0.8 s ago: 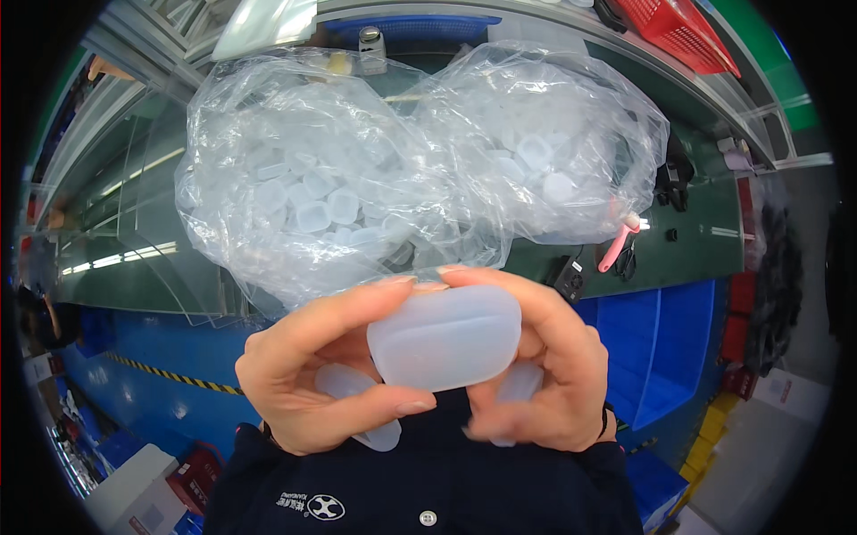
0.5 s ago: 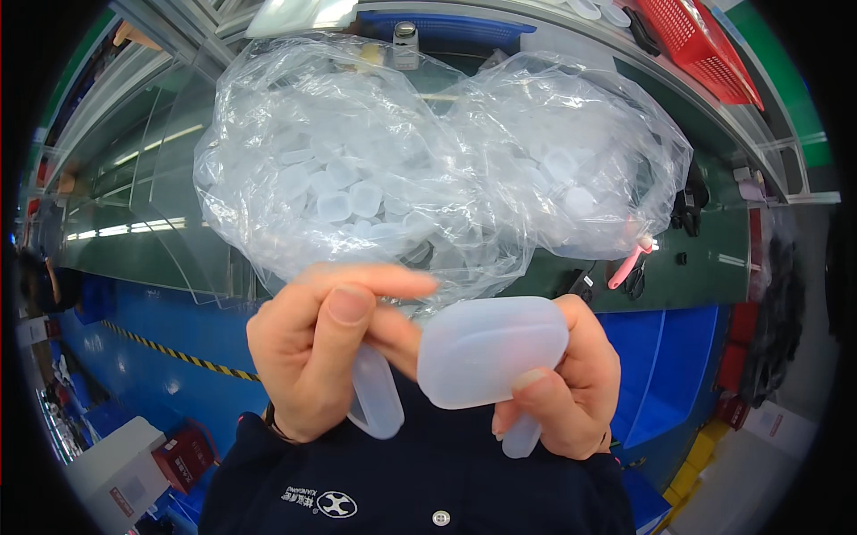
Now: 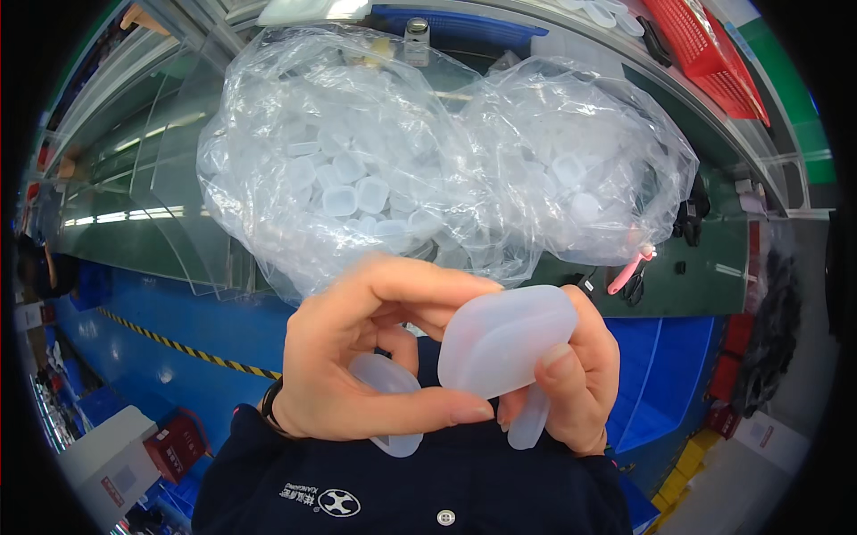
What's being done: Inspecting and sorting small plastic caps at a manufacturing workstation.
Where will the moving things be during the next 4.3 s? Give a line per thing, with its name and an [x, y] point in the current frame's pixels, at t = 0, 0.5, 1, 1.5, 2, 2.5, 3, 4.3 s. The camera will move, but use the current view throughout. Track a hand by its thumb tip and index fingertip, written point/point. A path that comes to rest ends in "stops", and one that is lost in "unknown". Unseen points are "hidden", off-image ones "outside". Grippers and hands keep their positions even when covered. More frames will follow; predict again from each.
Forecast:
translucent plastic cap: [506, 341] [476, 288] [354, 271] [324, 309] [377, 366] [369, 332] [415, 280] [449, 277]
translucent plastic cap: [388, 401] [384, 366] [247, 362] [281, 422] [277, 449] [299, 381] [316, 368] [342, 364]
translucent plastic cap: [529, 415] [479, 391] [408, 369] [389, 398] [423, 441] [428, 425] [476, 378] [498, 379]
left hand: [479, 418]/[480, 272] [447, 314]/[418, 247] [218, 317]/[224, 319] [268, 380]/[277, 309] [264, 352]/[328, 388] [312, 314]/[301, 264] [349, 276]/[342, 245] [421, 351]/[380, 201]
right hand: [533, 353]/[512, 329] [475, 327]/[483, 298] [371, 290]/[375, 286] [342, 323]/[330, 306] [403, 372]/[350, 350] [398, 362]/[376, 333] [446, 328]/[432, 203] [489, 330]/[505, 208]

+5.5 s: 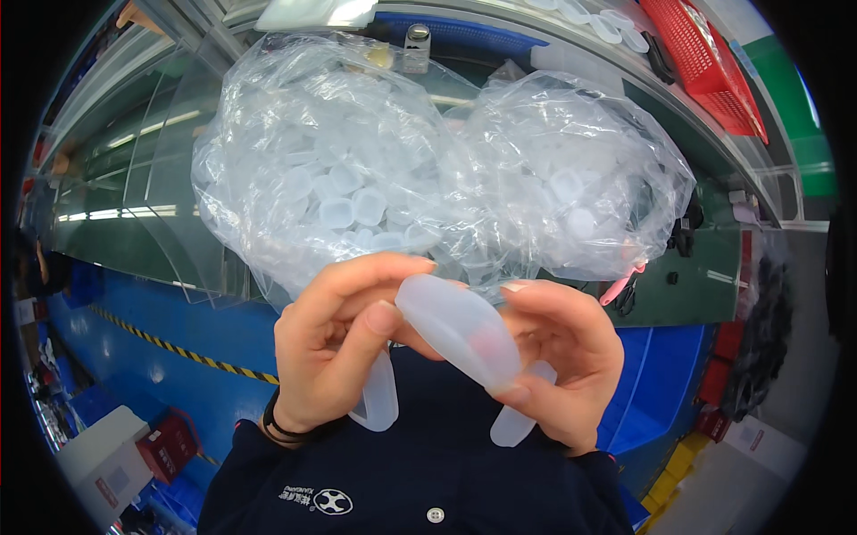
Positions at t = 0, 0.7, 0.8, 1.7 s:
translucent plastic cap: [458, 332] [497, 371] [496, 389] hidden
translucent plastic cap: [375, 391] [418, 391] [420, 399] [399, 353]
translucent plastic cap: [522, 405] [570, 424] [573, 439] hidden
left hand: [389, 312]/[407, 256] [494, 387]/[510, 297] [490, 394]/[502, 320] [431, 273]/[453, 237]
right hand: [486, 392]/[500, 277] [528, 416]/[538, 297] [534, 413]/[529, 314] [603, 174]/[598, 161]

